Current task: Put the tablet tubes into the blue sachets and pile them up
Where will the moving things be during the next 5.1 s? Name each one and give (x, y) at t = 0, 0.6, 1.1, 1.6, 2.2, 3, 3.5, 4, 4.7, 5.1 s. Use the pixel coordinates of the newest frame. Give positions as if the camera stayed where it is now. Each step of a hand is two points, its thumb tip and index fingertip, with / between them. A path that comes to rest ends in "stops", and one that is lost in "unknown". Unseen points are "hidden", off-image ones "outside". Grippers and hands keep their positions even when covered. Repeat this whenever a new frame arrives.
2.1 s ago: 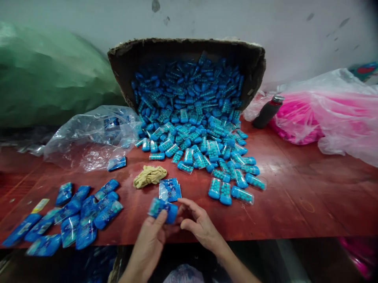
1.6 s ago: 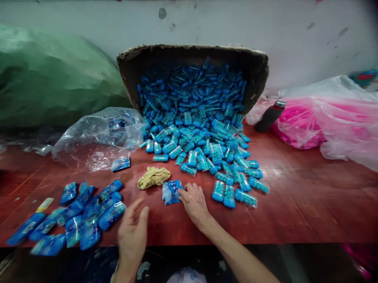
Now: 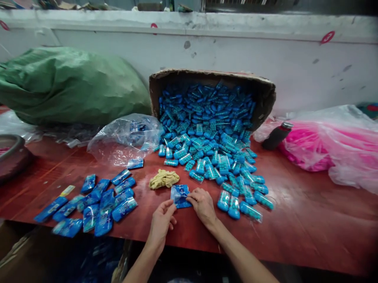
blue printed sachet: (181, 197) (186, 204) (187, 204) (189, 205) (184, 209) stops
blue-capped tablet tube: (224, 200) (224, 200) (224, 200) (224, 200) (207, 193) (206, 190) (202, 207) (199, 212) (196, 216) (191, 213)
blue-capped tablet tube: (234, 207) (234, 207) (234, 207) (234, 207) (218, 194) (221, 193) stops
left hand: (176, 204)/(174, 202) (186, 202)/(184, 206) (188, 200)/(184, 203) (190, 204)/(185, 206) (181, 206)/(179, 212) (180, 204)/(179, 213) (178, 204)/(179, 210) (180, 201)/(179, 210) (182, 202)/(181, 203) (184, 203)/(186, 206)
right hand: (188, 198)/(187, 200) (188, 203)/(187, 206) (188, 201)/(187, 207) (199, 205)/(199, 211) (211, 196)/(209, 188) (202, 195)/(203, 189) (202, 212)/(201, 198) (199, 220)/(195, 204) (195, 224)/(192, 207) (193, 222)/(190, 206)

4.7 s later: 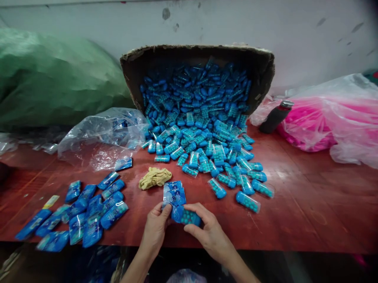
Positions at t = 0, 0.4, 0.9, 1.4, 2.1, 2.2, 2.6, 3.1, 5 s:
blue printed sachet: (175, 212) (174, 210) (179, 209) (181, 218) (181, 214) (181, 212) (177, 213) (177, 212) (105, 206)
blue-capped tablet tube: (188, 218) (183, 215) (183, 211) (183, 221) (183, 216) (183, 214) (180, 215) (179, 214) (104, 206)
left hand: (172, 204)/(173, 203) (175, 204)/(178, 206) (178, 202)/(180, 202) (181, 215)/(187, 212) (182, 213)/(186, 212) (181, 211)/(186, 210) (178, 209)/(174, 198) (178, 208)/(180, 208) (109, 201)/(96, 192)
right hand: (187, 227)/(183, 208) (186, 224)/(182, 206) (188, 218)/(186, 209) (183, 249)/(181, 202) (187, 227)/(182, 202) (187, 222)/(185, 198) (185, 222)/(183, 209) (183, 226)/(183, 210) (160, 187)/(164, 172)

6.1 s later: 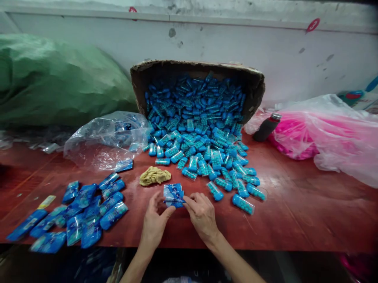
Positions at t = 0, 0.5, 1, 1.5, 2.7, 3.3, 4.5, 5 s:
blue printed sachet: (174, 197) (174, 210) (179, 210) (180, 211) (178, 207) (177, 209) (175, 209) (174, 209)
blue-capped tablet tube: (215, 191) (215, 191) (215, 191) (215, 191) (196, 209) (193, 212) stops
right hand: (183, 203)/(180, 200) (180, 205)/(182, 213) (186, 205)/(190, 218) (183, 209)/(184, 196) (199, 216)/(193, 205) (197, 221)/(189, 210) (195, 222)/(188, 211) (194, 223)/(188, 211)

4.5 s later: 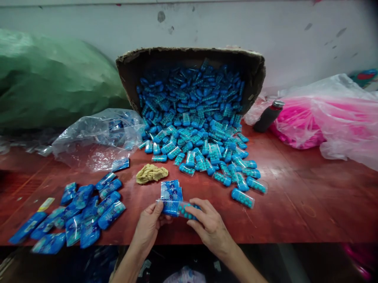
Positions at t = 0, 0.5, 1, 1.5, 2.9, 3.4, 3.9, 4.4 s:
blue printed sachet: (170, 208) (169, 207) (172, 211) (175, 211) (180, 212) (175, 210) hidden hidden
blue-capped tablet tube: (188, 211) (187, 212) (184, 218) (181, 216) (183, 214) (178, 210) hidden hidden
left hand: (166, 202)/(168, 209) (164, 202)/(166, 210) (169, 204)/(170, 204) (174, 205)/(177, 205) (185, 212)/(192, 212) (181, 213)/(186, 214) (130, 203)/(135, 196) (163, 205)/(160, 196)
right hand: (192, 219)/(184, 208) (191, 220)/(184, 208) (187, 223)/(181, 210) (185, 222)/(182, 207) (186, 226)/(182, 202) (184, 218)/(179, 203) (159, 183)/(162, 170) (175, 197)/(176, 191)

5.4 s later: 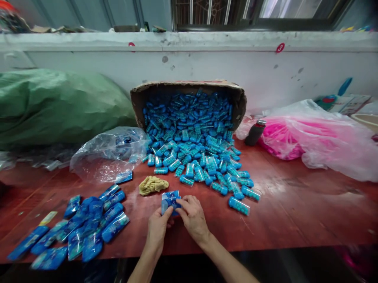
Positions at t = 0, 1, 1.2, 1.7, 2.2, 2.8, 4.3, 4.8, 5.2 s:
blue printed sachet: (171, 204) (165, 213) (171, 212) (183, 211) (188, 211) (183, 213) (179, 212) (176, 215) (176, 213)
blue-capped tablet tube: (239, 206) (239, 206) (239, 206) (239, 206) (239, 206) (216, 207) (218, 206) (204, 205) (196, 206)
left hand: (173, 207)/(172, 210) (172, 214)/(170, 216) (175, 213)/(174, 214) (182, 214)/(178, 213) (184, 218)/(178, 220) (182, 217)/(179, 221) unknown
right hand: (178, 208)/(175, 201) (179, 205)/(180, 201) (178, 210)/(181, 217) (184, 211)/(183, 219) (218, 202)/(216, 201) (205, 204)/(209, 193) (182, 210)/(184, 221) (205, 212)/(201, 199) (211, 200)/(206, 195)

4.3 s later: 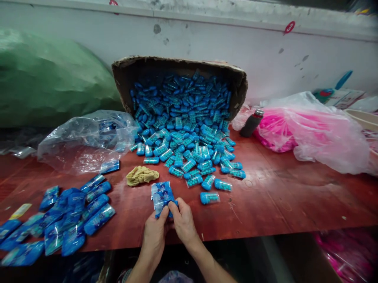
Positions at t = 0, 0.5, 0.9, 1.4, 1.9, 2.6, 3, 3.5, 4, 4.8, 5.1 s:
blue printed sachet: (166, 209) (163, 212) (164, 210) (167, 214) (165, 212) (165, 208) (165, 211) (162, 214) (166, 218) (166, 214) (136, 210)
blue-capped tablet tube: (210, 198) (195, 196) (187, 197) (188, 198) (184, 198) (182, 208) (180, 211) (168, 220) (169, 221) (167, 214) (139, 210)
right hand: (172, 203)/(173, 213) (196, 203)/(193, 190) (202, 192)/(197, 186) (173, 208)/(174, 197) (186, 202)/(183, 195) (180, 211)/(180, 204) (181, 214)/(177, 205) (172, 226)/(165, 213) (173, 232)/(172, 203) (174, 219)/(168, 207) (174, 215)/(169, 204)

